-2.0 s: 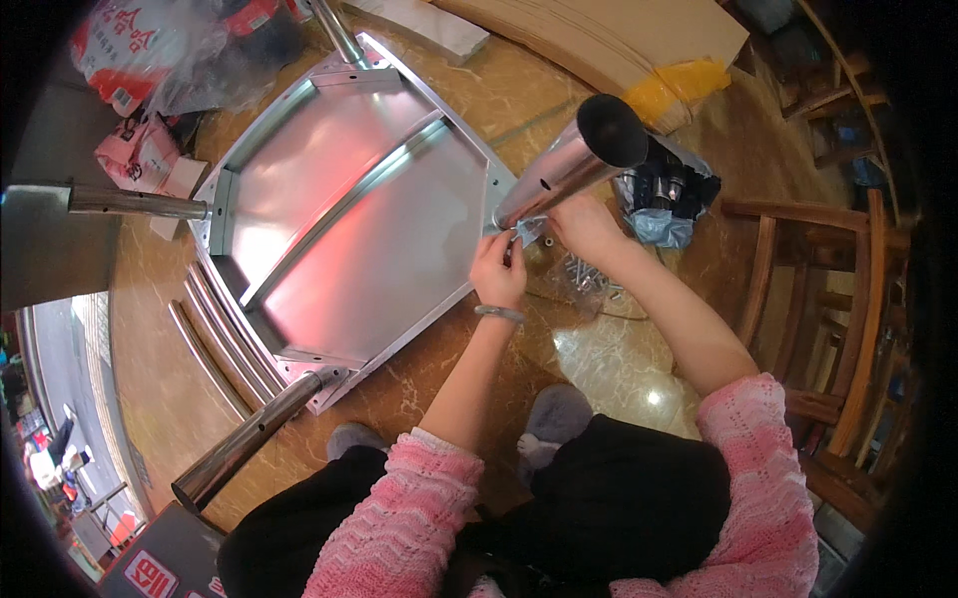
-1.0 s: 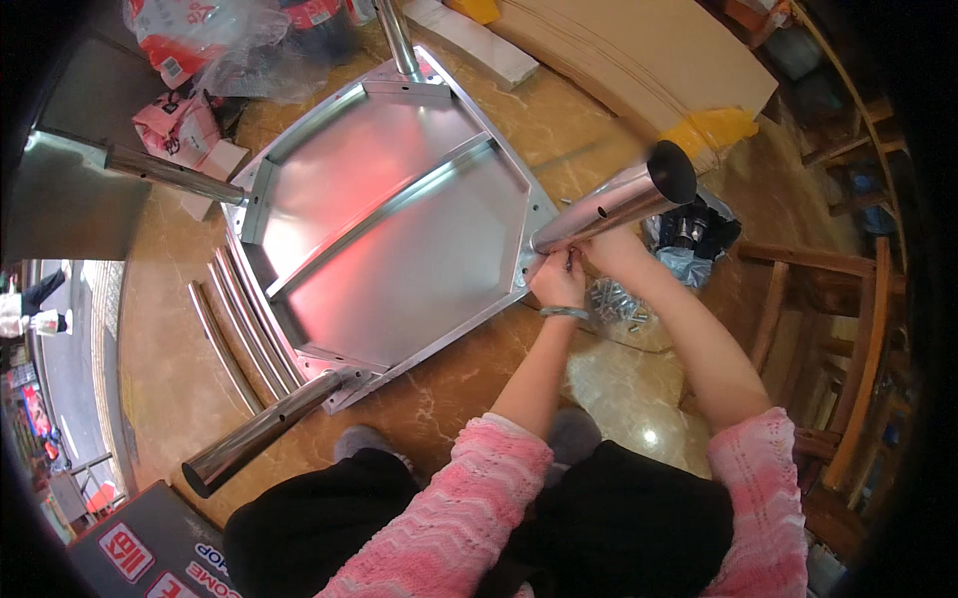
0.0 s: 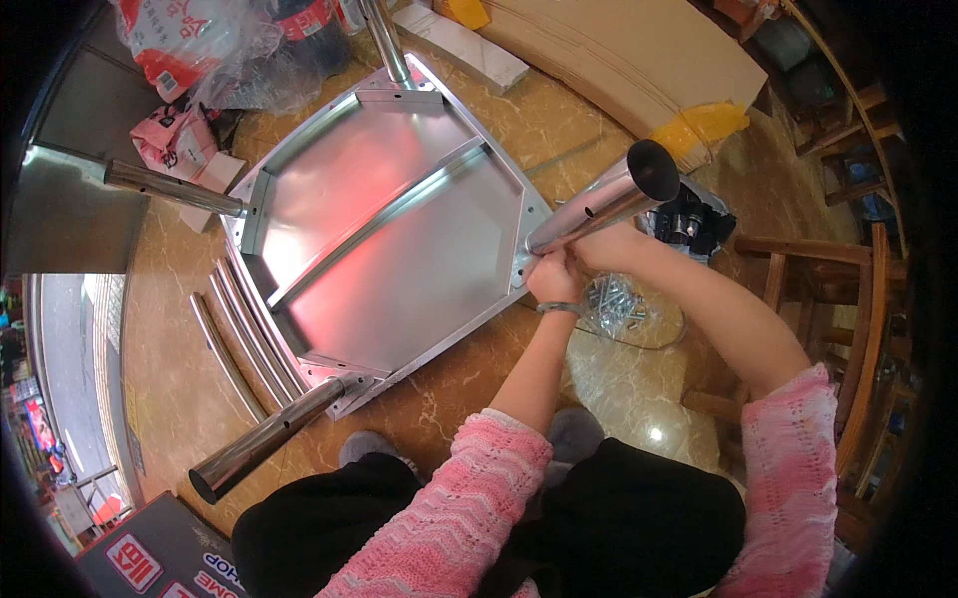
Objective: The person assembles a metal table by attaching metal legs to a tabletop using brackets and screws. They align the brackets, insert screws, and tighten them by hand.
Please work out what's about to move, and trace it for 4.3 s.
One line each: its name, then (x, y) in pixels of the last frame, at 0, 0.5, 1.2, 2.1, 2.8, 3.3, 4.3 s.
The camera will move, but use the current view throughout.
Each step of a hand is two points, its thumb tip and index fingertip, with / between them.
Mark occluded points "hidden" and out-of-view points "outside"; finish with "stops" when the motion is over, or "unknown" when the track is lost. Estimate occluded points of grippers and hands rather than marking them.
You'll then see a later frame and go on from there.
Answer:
short silver bolt: hidden (560, 202) (560, 202) (560, 202) (560, 202) (560, 201) (512, 208)
left hand: (567, 250)/(566, 252) (569, 259)/(568, 246) (539, 274)/(518, 243) (538, 288)/(514, 252) (533, 298)/(525, 261) (529, 285)/(519, 256) (516, 220)/(514, 208)
right hand: (576, 243)/(573, 239) (585, 244)/(578, 240) (587, 250)/(584, 244) (599, 264)/(603, 249) (574, 270)/(575, 258) (567, 218)/(565, 202) (540, 181)/(549, 191)

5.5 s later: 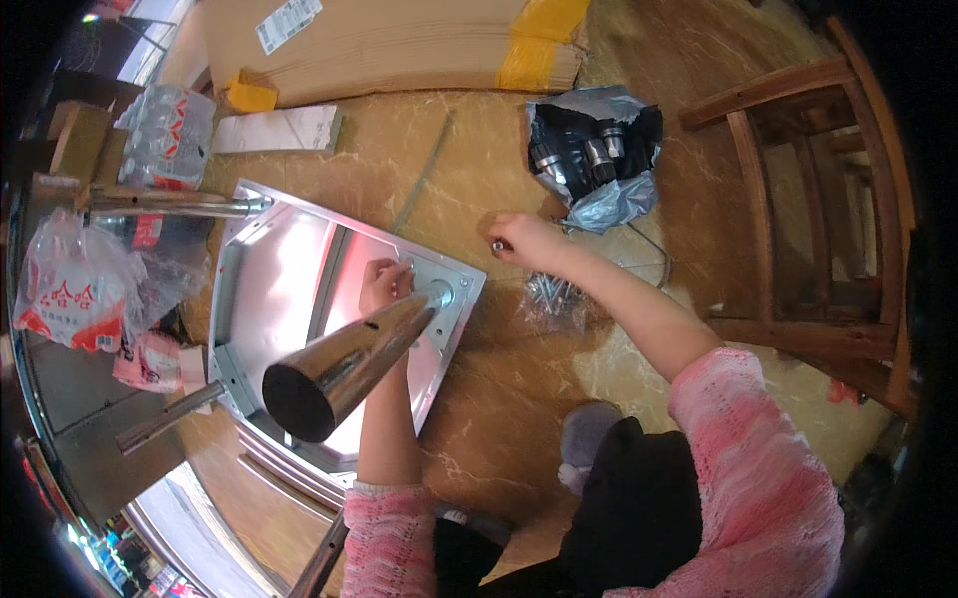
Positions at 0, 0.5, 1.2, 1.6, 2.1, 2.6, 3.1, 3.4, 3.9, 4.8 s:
small metal hex key: hidden (524, 237) (525, 235) (522, 237) (495, 278) (465, 323) (456, 320) (455, 315) hidden hidden
left hand: (409, 273)/(407, 265) (447, 328)/(421, 311) (436, 367)/(424, 370) (437, 370)/(425, 373) (433, 338)/(427, 330) (446, 335)/(436, 323) (463, 354)/(447, 336) stops
right hand: (503, 253)/(497, 244) (537, 225)/(533, 216) (582, 230)/(578, 217) (544, 235)/(541, 221) (522, 296)/(514, 283) (464, 335)/(459, 325) (458, 327)/(451, 319) (458, 324)/(448, 314) (472, 317)/(471, 310) (465, 323)/(477, 313)

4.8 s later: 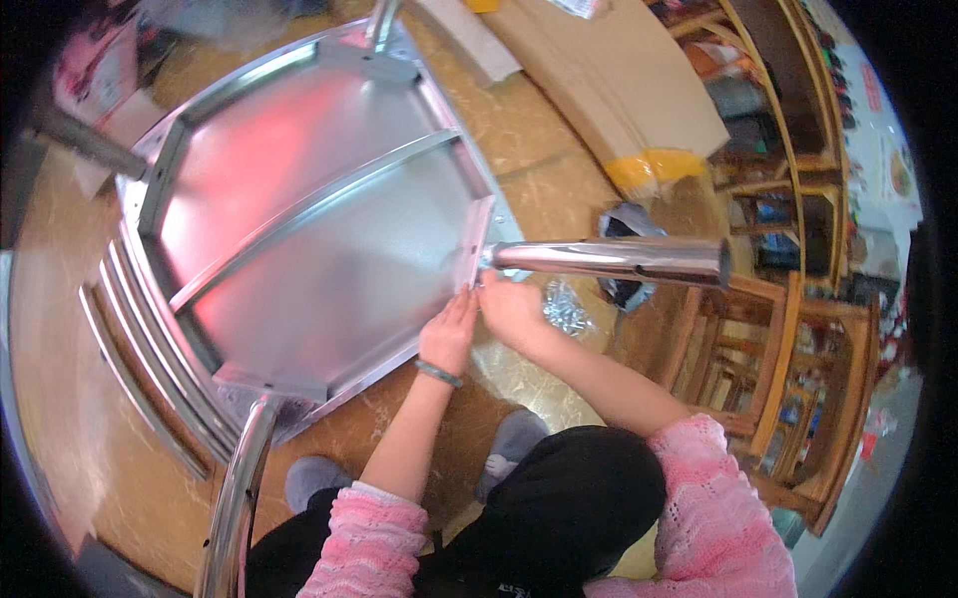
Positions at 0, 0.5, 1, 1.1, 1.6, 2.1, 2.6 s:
right hand: (482, 293)/(493, 292) (453, 286)/(464, 285) (464, 289)/(473, 285) (467, 288)/(476, 286) (476, 290)/(483, 284) (473, 287)/(490, 286) (517, 310)/(522, 303)

